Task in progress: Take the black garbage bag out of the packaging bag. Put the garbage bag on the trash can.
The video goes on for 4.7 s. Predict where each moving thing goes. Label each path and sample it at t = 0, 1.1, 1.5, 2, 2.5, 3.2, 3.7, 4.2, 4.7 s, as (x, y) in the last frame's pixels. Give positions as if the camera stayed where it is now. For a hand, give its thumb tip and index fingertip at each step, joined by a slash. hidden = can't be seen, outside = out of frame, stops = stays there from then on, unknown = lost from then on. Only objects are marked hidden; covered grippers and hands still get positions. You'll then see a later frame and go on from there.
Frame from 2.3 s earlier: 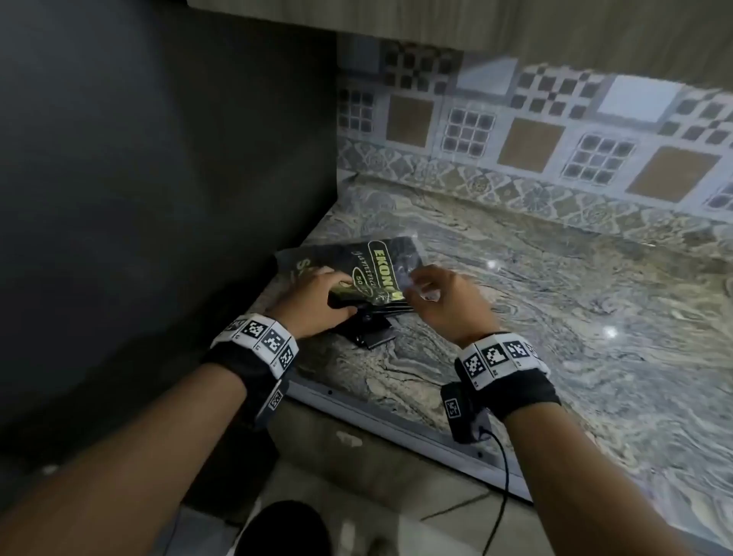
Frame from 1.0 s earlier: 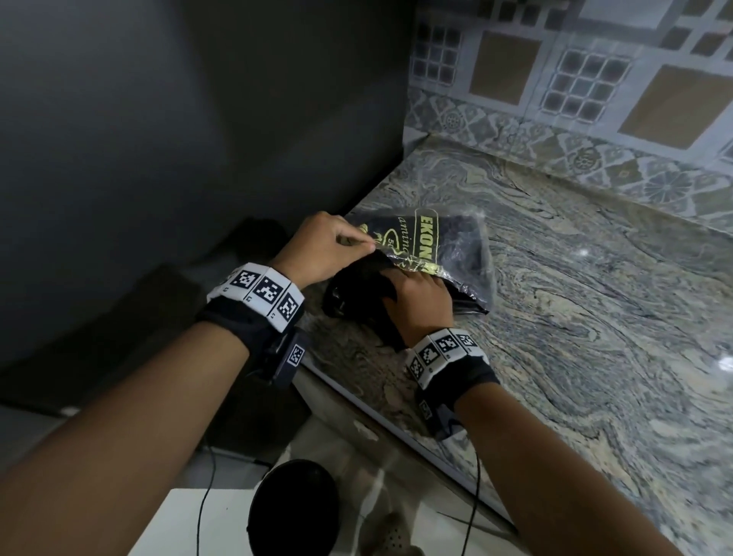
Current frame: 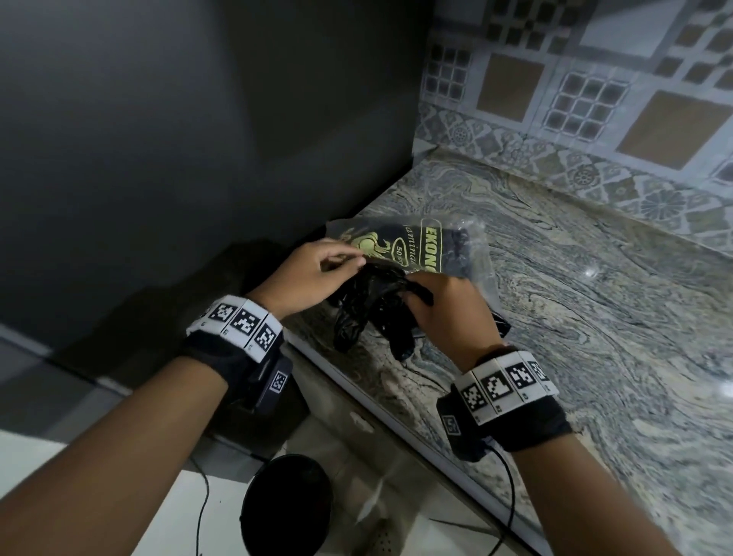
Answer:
black garbage bag: (376, 305) outside (116, 552) (163, 506) (194, 470) outside outside (181, 551) (223, 496)
left hand: (363, 261)/(368, 255) outside/(127, 551) (91, 546)/(95, 535) (142, 526)/(114, 483) (158, 529)/(154, 508) outside outside outside (189, 511)/(194, 505)
right hand: (406, 291)/(399, 282) (149, 532)/(155, 529) outside/(151, 492) (206, 465)/(197, 458) (222, 441)/(236, 457) (186, 509)/(189, 495) (185, 520)/(198, 517) (214, 497)/(240, 486) (269, 456)/(285, 468)

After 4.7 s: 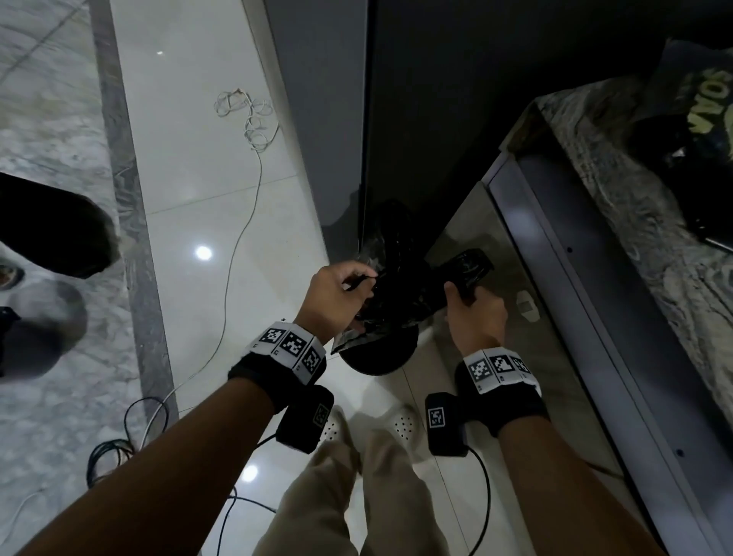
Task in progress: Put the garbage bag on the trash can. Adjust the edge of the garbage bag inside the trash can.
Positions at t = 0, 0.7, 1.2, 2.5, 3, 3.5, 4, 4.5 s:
black garbage bag: (401, 287) (405, 304) (386, 335) (375, 323) (372, 317) (376, 319) (375, 326) (367, 325)
left hand: (372, 279)/(378, 278) (364, 307)/(370, 306) (346, 344)/(353, 343) (331, 324)/(340, 323) (322, 323)/(323, 318) (345, 323)/(341, 315) (343, 338)/(333, 324) (344, 339)/(334, 303)
right hand: (452, 280)/(453, 299) (449, 304)/(448, 317) (413, 337)/(414, 350) (419, 329)/(421, 335) (412, 326)/(418, 327) (414, 317)/(411, 320) (430, 310)/(420, 323) (409, 328)/(405, 325)

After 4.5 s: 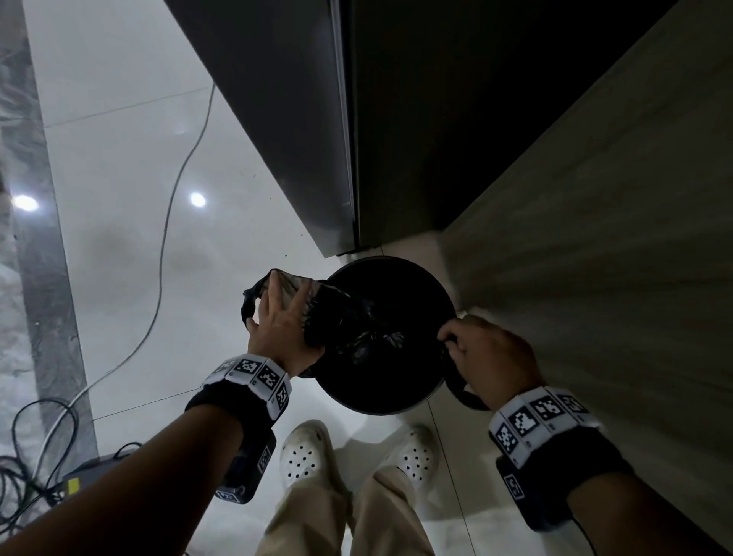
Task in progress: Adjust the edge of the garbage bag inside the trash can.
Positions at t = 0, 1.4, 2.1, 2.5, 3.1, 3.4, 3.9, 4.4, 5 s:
black garbage bag: (364, 326) (375, 292) (379, 301) (376, 317) (378, 326) (379, 333) (383, 338) (382, 338) (378, 333)
left hand: (322, 347)/(306, 280) (343, 299)/(316, 252) (333, 302)/(308, 320) (326, 359)/(301, 323) (315, 392)/(329, 362) (335, 411)/(336, 391) (333, 417)/(337, 423) (322, 408)/(325, 409) (359, 391)/(342, 385)
right hand: (447, 340)/(438, 331) (444, 253)/(455, 271) (440, 276)/(455, 295) (439, 318)/(446, 342) (455, 381)/(447, 348) (445, 380)/(438, 372) (445, 405)/(439, 402) (462, 382)/(452, 379) (426, 371)/(428, 351)

